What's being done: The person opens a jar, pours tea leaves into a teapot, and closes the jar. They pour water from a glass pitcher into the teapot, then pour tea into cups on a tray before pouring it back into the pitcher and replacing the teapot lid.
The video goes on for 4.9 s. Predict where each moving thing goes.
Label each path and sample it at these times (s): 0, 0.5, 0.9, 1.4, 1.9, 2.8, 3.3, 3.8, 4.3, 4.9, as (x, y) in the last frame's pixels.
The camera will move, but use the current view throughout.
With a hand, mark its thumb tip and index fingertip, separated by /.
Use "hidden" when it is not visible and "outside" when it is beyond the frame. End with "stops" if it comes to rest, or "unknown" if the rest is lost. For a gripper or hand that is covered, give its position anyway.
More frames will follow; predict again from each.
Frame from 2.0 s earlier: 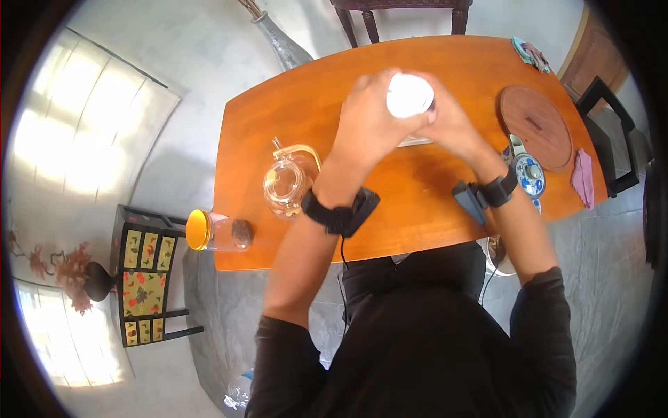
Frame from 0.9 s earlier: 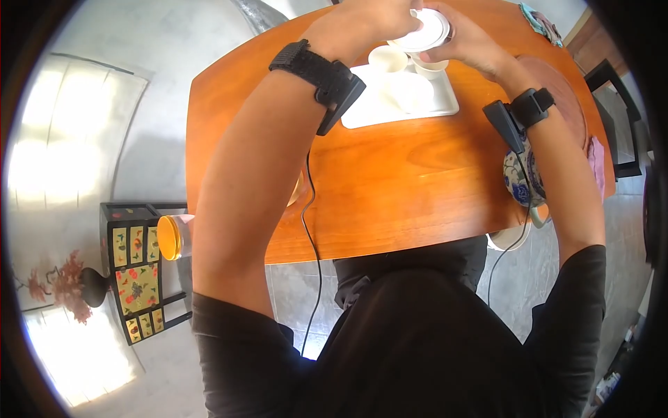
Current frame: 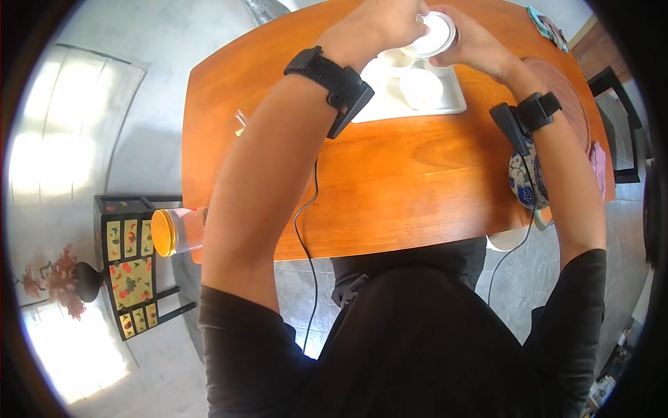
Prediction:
white gaiwan bowl: (433, 38) (429, 39) (427, 38) (425, 38) (424, 38) (438, 32) (454, 34) (460, 39) stops
white gaiwan lid: (428, 33) (425, 35) (423, 33) (421, 33) (420, 33) (434, 27) (450, 30) (457, 34) (457, 36) (459, 30)
left hand: (422, 25)/(423, 23) (421, 29)/(423, 26) (419, 27)/(420, 25) (414, 26)/(416, 24) (414, 25)/(415, 27) (426, 18)/(423, 14) (445, 19)/(442, 16) (450, 25)/(451, 26) (449, 27)/(449, 24) (456, 19)/(452, 14)
right hand: (435, 64)/(418, 32) (430, 65)/(414, 35) (434, 63)/(414, 36) (439, 63)/(418, 44) (439, 64)/(416, 40) (440, 60)/(419, 16) (457, 60)/(444, 12) (464, 64)/(444, 34) (466, 66)/(447, 40) (462, 63)/(441, 19)

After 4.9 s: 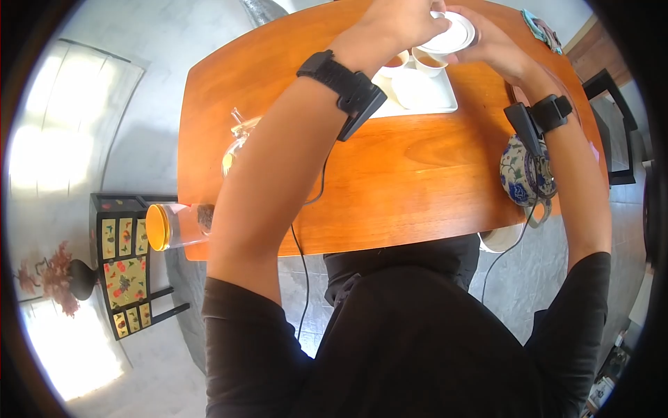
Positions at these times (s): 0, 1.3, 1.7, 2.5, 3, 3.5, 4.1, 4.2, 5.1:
white gaiwan bowl: (452, 37) (434, 63) (425, 69) (429, 47) (428, 47) (385, 55) (371, 84) (373, 84) (356, 90)
white gaiwan lid: (448, 30) (427, 63) (417, 67) (408, 42) (420, 40) (382, 45) (371, 77) (373, 77) (357, 82)
left hand: (445, 19)/(441, 16) (426, 53)/(421, 46) (414, 55)/(411, 48) (398, 34)/(390, 27) (429, 32)/(414, 21) (408, 82)/(367, 32) (382, 111)/(360, 69) (385, 110)/(364, 71) (330, 80)/(301, 30)
right hand: (450, 62)/(430, 20) (445, 84)/(417, 46) (438, 88)/(424, 61) (434, 83)/(413, 44) (417, 77)/(410, 17) (356, 91)/(378, 26) (433, 127)/(462, 79) (439, 141)/(468, 96) (402, 103)/(437, 78)

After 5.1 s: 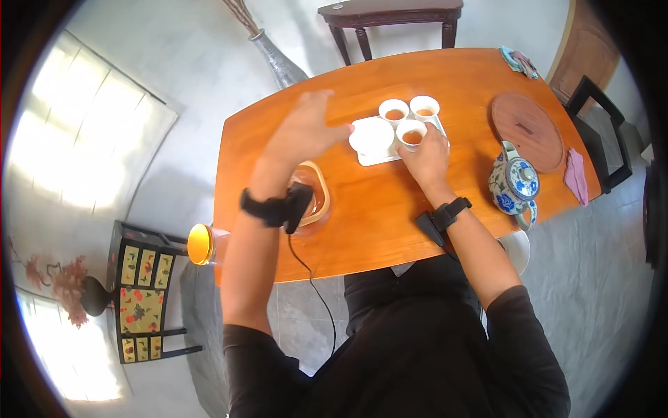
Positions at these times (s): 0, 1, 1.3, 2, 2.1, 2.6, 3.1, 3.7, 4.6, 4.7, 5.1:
small white teacup: (411, 134) (308, 174) (295, 178) (269, 182) (264, 183) (376, 124) (411, 132) stops
small white teacup: (424, 109) (424, 109) (424, 109) (424, 109) (424, 109) (424, 109) (424, 109) (424, 109) (385, 105) (348, 133) (285, 182)
glass pitcher lid: hidden (248, 192) (259, 199) (258, 197) (256, 197) (269, 188) (277, 187) (276, 193) (267, 197) (269, 200) (268, 208)
left hand: (352, 129)/(330, 93) (228, 195)/(232, 197) (236, 202)/(241, 202) (236, 201)/(240, 201) (234, 203)/(238, 202) (247, 192)/(250, 190) (263, 187)/(257, 183) (268, 192)/(264, 183) (252, 195)/(250, 195) (249, 199)/(251, 198) (246, 209)/(249, 207)
right hand: (404, 148)/(429, 124) (309, 192)/(309, 157) (303, 191)/(295, 164) (285, 186)/(264, 178) (279, 188)/(258, 182) (364, 136)/(380, 112) (404, 142)/(422, 119) (441, 116)/(448, 90) (383, 121)/(385, 95) (351, 149)/(351, 119) (305, 183)/(283, 165)

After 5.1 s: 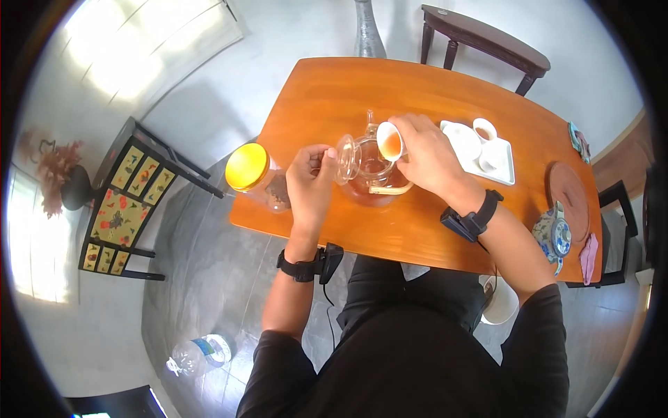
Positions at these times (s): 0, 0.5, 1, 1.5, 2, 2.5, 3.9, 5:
small white teacup: (391, 141) (375, 137) (519, 117) (508, 142) stops
glass pitcher lid: (345, 160) (348, 158) (368, 156) (362, 151) (362, 152) (360, 149) (344, 156) (375, 155)
left hand: (333, 149)/(331, 149) (335, 148)/(332, 148) (364, 146)/(356, 143) (361, 142)/(352, 140) (362, 142)/(352, 139) (358, 139)/(349, 136) (337, 146)/(330, 146) (377, 148)/(373, 138)
right hand: (405, 153)/(396, 124) (392, 148)/(380, 130) (513, 117)/(525, 105) (505, 153)/(510, 133) (494, 134)/(488, 106) (484, 140)/(480, 120) (380, 146)/(355, 123) (485, 130)/(484, 112)

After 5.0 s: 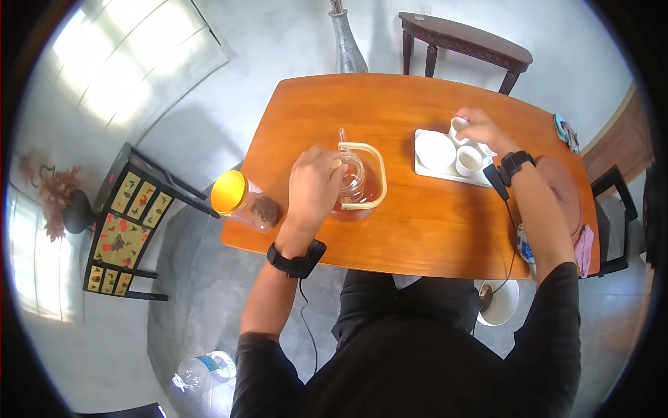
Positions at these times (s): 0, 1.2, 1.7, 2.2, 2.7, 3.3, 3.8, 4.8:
left hand: (344, 166)/(340, 157) (372, 216)/(332, 177) (369, 215)/(323, 181) (367, 208)/(343, 181) (448, 146)/(440, 133) (448, 145)/(442, 135) (471, 211)/(467, 182) (396, 266)/(394, 252)
right hand: (460, 135)/(459, 117) (412, 282)/(410, 253) (469, 267)/(470, 263) (472, 262)/(473, 262) (475, 266)/(476, 265) (474, 267)/(476, 266) (474, 262)/(475, 265) (546, 260)/(540, 265)

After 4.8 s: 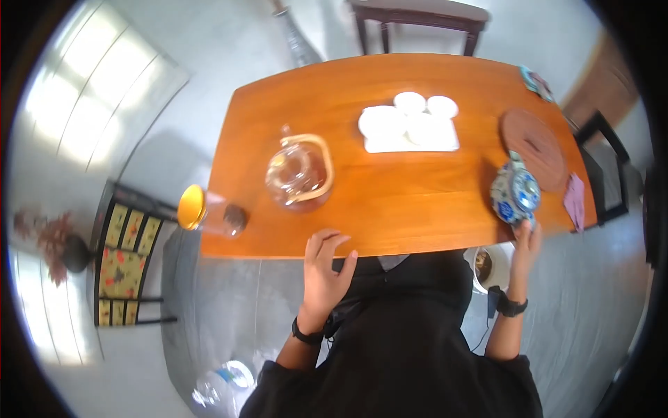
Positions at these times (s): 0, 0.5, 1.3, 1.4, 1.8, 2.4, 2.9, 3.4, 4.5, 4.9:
blue and white porcelain teapot: (515, 192) (515, 192) (515, 192) (515, 192) (515, 192) (515, 192) (513, 192) (491, 193) stops
blue and white porcelain teapot lid: (526, 190) (526, 190) (526, 190) (526, 190) (526, 190) (526, 190) (526, 190) (526, 190) (525, 214) (516, 217)
clear tea jar with yellow lid: (212, 212) (212, 212) (212, 212) (212, 212) (212, 212) (212, 212) (212, 212) (212, 212) (206, 216) (367, 293)
left hand: (353, 251)/(346, 237) (355, 252)/(350, 240) (311, 233)/(288, 207) (311, 239)/(291, 215) (350, 255)/(351, 241) (346, 277)/(346, 262) (306, 286)/(303, 274) (238, 269)/(217, 258) (232, 216)/(200, 210) (380, 310)/(355, 264)
right hand: (529, 220)/(524, 226) (531, 219)/(524, 229) (531, 219)/(524, 227) (531, 220)/(524, 225) (528, 217)/(521, 228) (528, 216)/(522, 225) (529, 216)/(522, 228) (504, 220)/(501, 230) (528, 209)/(533, 201) (405, 328)/(411, 247)

